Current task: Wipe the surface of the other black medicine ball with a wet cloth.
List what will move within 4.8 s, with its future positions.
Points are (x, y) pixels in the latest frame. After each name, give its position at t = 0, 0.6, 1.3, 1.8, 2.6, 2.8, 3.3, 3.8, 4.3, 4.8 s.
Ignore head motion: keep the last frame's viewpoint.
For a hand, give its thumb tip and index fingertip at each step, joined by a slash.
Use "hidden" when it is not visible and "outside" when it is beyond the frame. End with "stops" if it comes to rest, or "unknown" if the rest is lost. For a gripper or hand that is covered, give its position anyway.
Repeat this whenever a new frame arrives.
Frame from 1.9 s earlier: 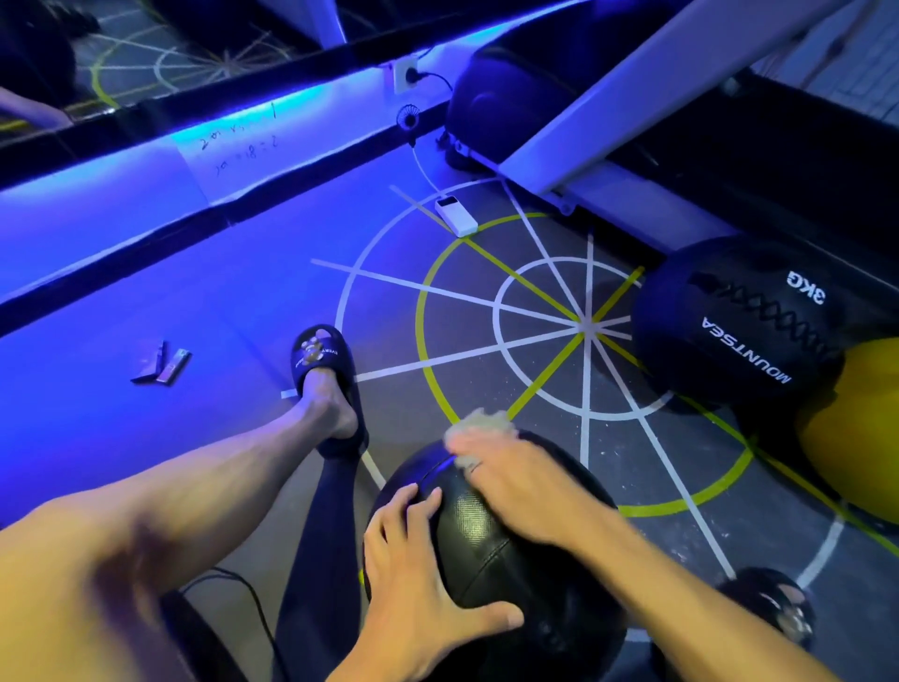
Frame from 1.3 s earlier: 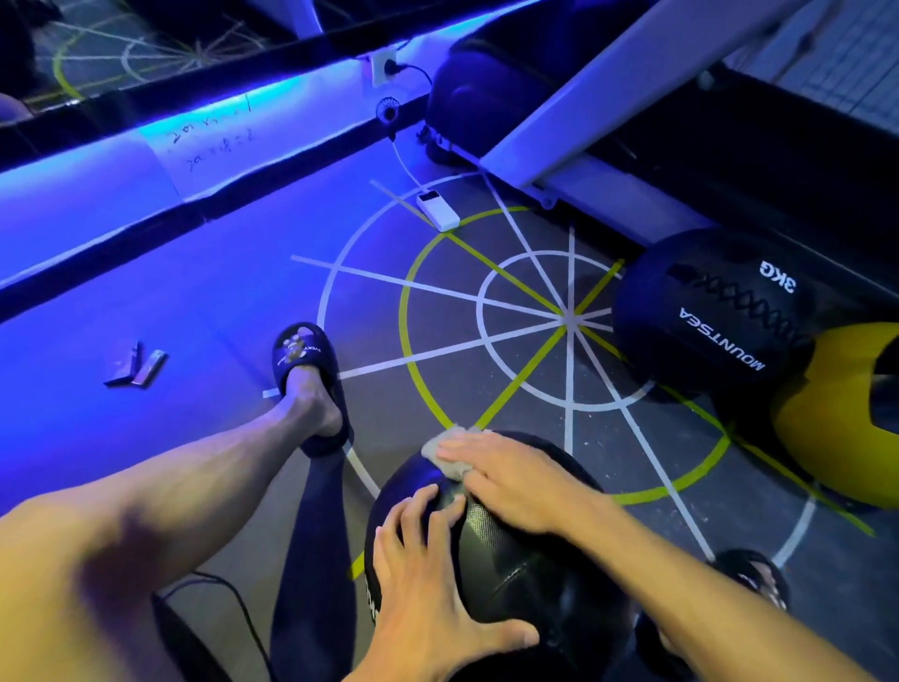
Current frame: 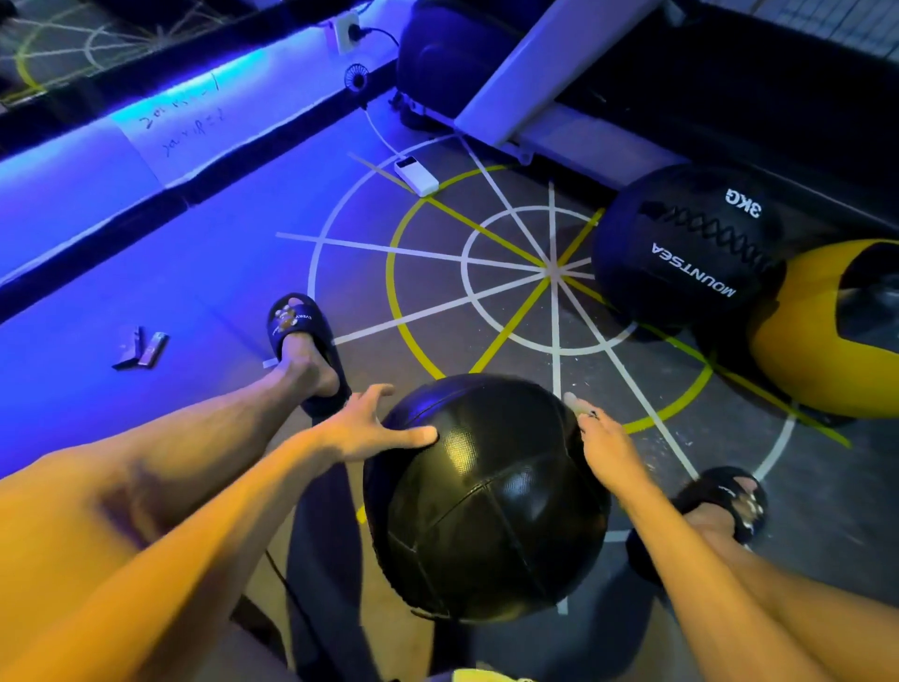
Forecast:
black medicine ball: (486, 496) (436, 414) (424, 399) (425, 408) (433, 423) (430, 419) (430, 427) (420, 428) stops
grey cloth: (573, 405) (554, 378) (424, 328) (414, 333) (407, 316) (505, 344) (541, 337) (489, 344) (518, 392) (507, 381)
left hand: (439, 427)/(396, 387) (380, 339)/(358, 327) (417, 387)/(369, 327) (397, 380)/(382, 352) (407, 403)/(399, 375) (386, 393)/(381, 370) (433, 350)/(424, 331) (406, 354)/(401, 334) (399, 355)/(395, 336) (395, 354)/(394, 334)
right hand: (583, 414)/(568, 397) (557, 386)/(540, 374) (418, 356)/(410, 323) (423, 366)/(398, 339) (416, 325)/(408, 335) (508, 340)/(489, 342) (549, 346)/(541, 326) (482, 365)/(480, 334) (518, 412)/(517, 374) (508, 410)/(510, 371)

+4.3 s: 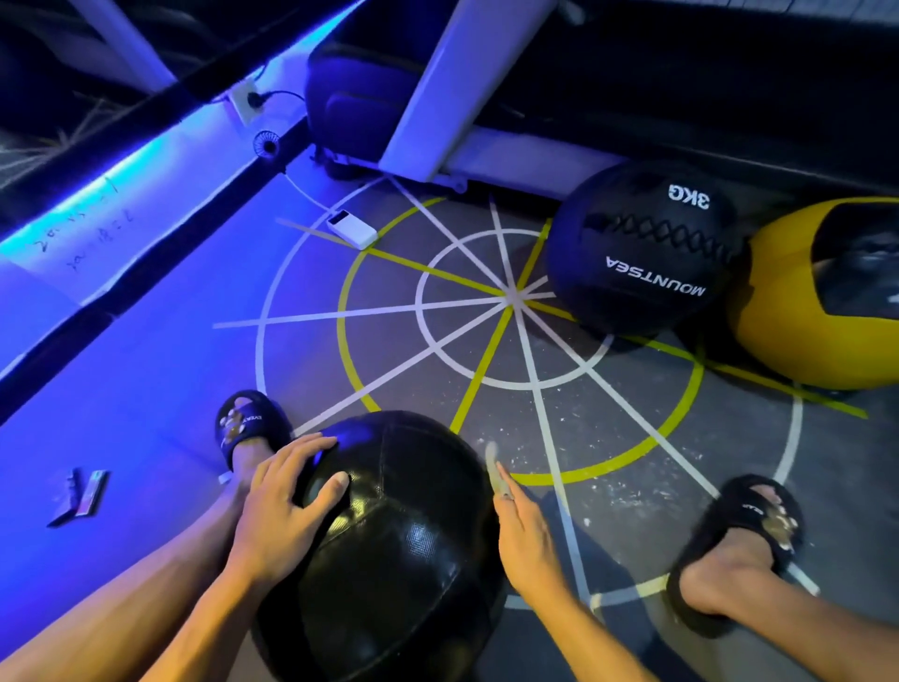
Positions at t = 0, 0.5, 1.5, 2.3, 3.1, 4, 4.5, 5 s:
black medicine ball: (382, 555) (380, 561) (395, 537) (402, 564) (411, 584) (442, 577) (468, 571) (482, 583)
grey cloth: (494, 468) (478, 462) (510, 452) (463, 417) (413, 435) (427, 432) (420, 439) (421, 479)
left hand: (341, 474)/(336, 443) (335, 474)/(333, 444) (323, 500)/(287, 460) (342, 564)/(294, 482) (377, 597)/(317, 508) (411, 590)/(365, 507) (425, 571)/(352, 498) (472, 621)/(387, 524)
right hand: (499, 493)/(489, 447) (486, 497)/(479, 449) (509, 490)/(503, 443) (473, 427)/(457, 410) (416, 462)/(397, 415) (452, 458)/(422, 422) (434, 485)/(407, 459) (436, 535)/(402, 494)

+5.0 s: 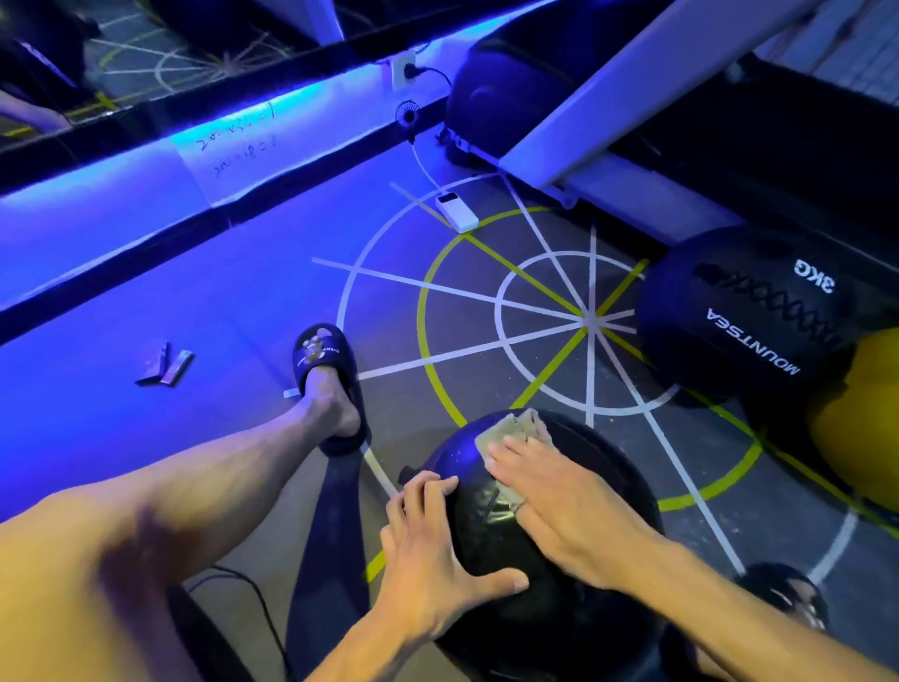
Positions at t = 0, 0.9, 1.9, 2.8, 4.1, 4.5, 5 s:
black medicine ball: (541, 551) (570, 565) (596, 579) (526, 544) (427, 395) (409, 377) (403, 359)
grey cloth: (511, 443) (582, 419) (579, 428) (605, 472) (567, 366) (509, 368) (395, 320)
left hand: (529, 578)/(460, 474) (516, 558)/(474, 485) (563, 611)/(507, 513) (494, 514)/(472, 445) (366, 334)/(372, 286) (399, 341)/(378, 288) (373, 333)/(364, 281)
right hand: (518, 494)/(486, 452) (590, 427)/(579, 423) (586, 437)/(568, 444) (594, 506)/(585, 454) (578, 371)/(559, 360) (507, 377)/(507, 343) (411, 359)/(381, 328)

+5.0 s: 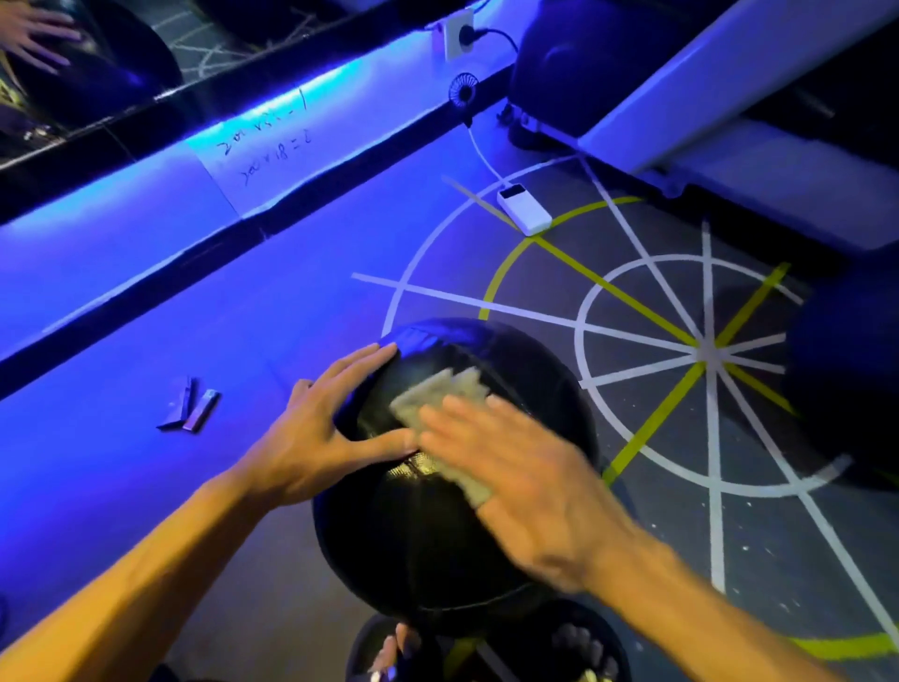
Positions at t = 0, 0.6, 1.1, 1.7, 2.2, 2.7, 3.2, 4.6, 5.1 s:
black medicine ball: (457, 475) (387, 492) (364, 487) (322, 480) (304, 463) (305, 454) (327, 427) (339, 401) (334, 397)
grey cloth: (444, 419) (398, 409) (484, 377) (468, 398) (418, 356) (444, 378) (467, 372) (413, 316) (373, 325)
left hand: (410, 438)/(399, 345) (264, 507)/(267, 393) (298, 462)/(299, 369) (213, 439)/(239, 358) (253, 406)/(258, 341) (271, 387)/(275, 336) (280, 354)/(280, 318) (328, 287)/(327, 277) (323, 298)/(319, 269)
right hand: (470, 488)/(422, 433) (424, 478)/(385, 407) (497, 400)/(478, 350) (475, 423)/(460, 387) (416, 383)/(408, 348) (447, 405)/(444, 367) (469, 391)/(468, 363) (412, 349)/(393, 304) (402, 361)/(368, 323)

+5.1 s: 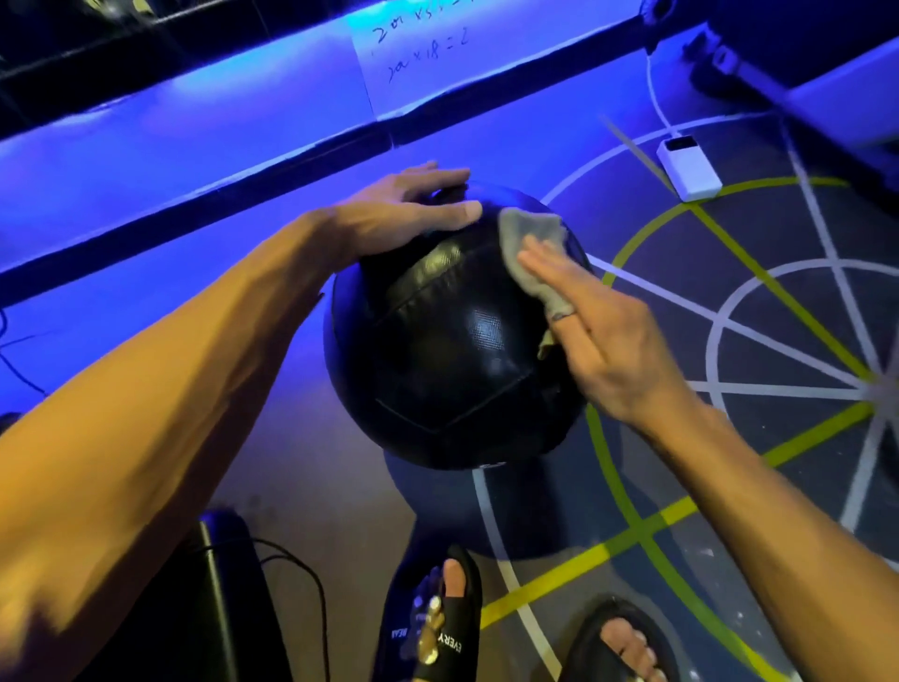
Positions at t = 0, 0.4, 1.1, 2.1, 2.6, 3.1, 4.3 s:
black medicine ball: (459, 326) (459, 315) (459, 302) (460, 298) (461, 296) (459, 298) (426, 324)
grey cloth: (534, 256) (601, 285) (541, 334) (542, 502) (549, 304) (597, 322) (592, 430)
left hand: (483, 212)/(477, 180) (476, 235)/(474, 187) (474, 189)/(470, 157) (481, 175)/(477, 149) (478, 167)/(470, 148) (476, 168)/(471, 149) (366, 241)/(365, 208)
right hand: (557, 305)/(527, 252) (597, 324)/(595, 275) (529, 403)/(521, 340) (556, 469)/(532, 443) (555, 329)/(540, 294) (614, 334)/(601, 298) (632, 409)/(604, 401)

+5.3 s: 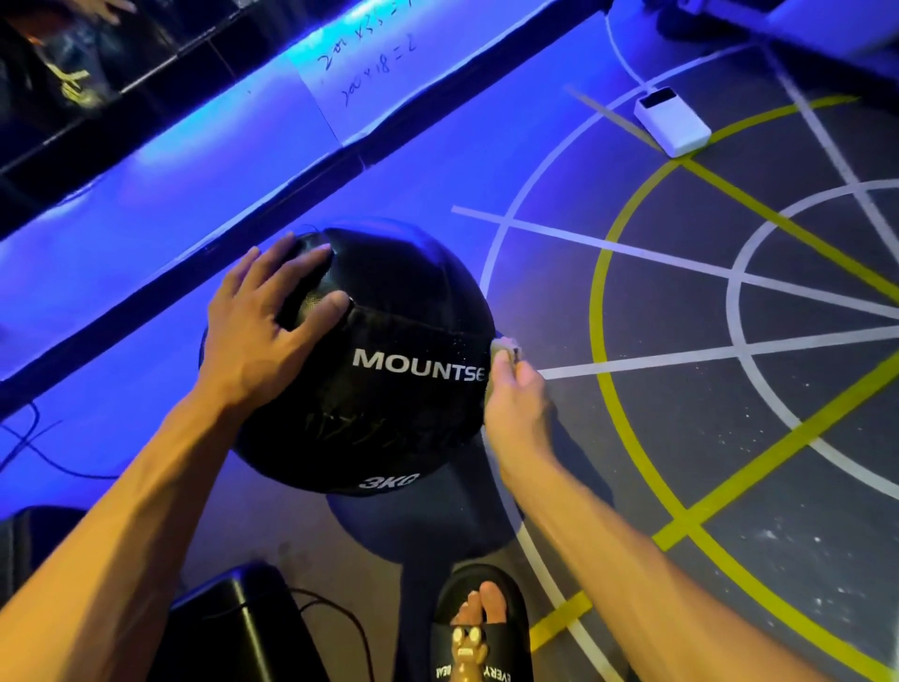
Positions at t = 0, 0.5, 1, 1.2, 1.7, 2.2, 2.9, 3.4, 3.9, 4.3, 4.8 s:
black medicine ball: (351, 357) (354, 356) (352, 358) (356, 356) (360, 355) (361, 354) (353, 359) (357, 398) (371, 427) (351, 453) (361, 460)
grey cloth: (504, 354) (506, 357) (450, 338) (490, 303) (469, 342) (532, 398) (487, 364) (456, 361) (542, 390) (460, 329) (542, 397)
left hand: (338, 296)/(326, 248) (366, 298)/(353, 247) (315, 278)/(345, 243) (337, 265)/(371, 235) (329, 260)/(373, 234) (323, 256)/(362, 234) (312, 274)/(351, 246) (352, 382)/(356, 334) (335, 375)/(305, 317) (300, 381)/(284, 361) (277, 364)/(266, 320)
right hand: (503, 345)/(482, 356) (497, 376)/(506, 337) (454, 396)/(432, 338) (486, 333)/(489, 288) (461, 395)/(455, 336) (520, 391)/(506, 404) (467, 397)/(477, 346) (432, 405)/(429, 346) (540, 383)/(522, 367) (469, 357)/(454, 310) (534, 403)/(512, 405)

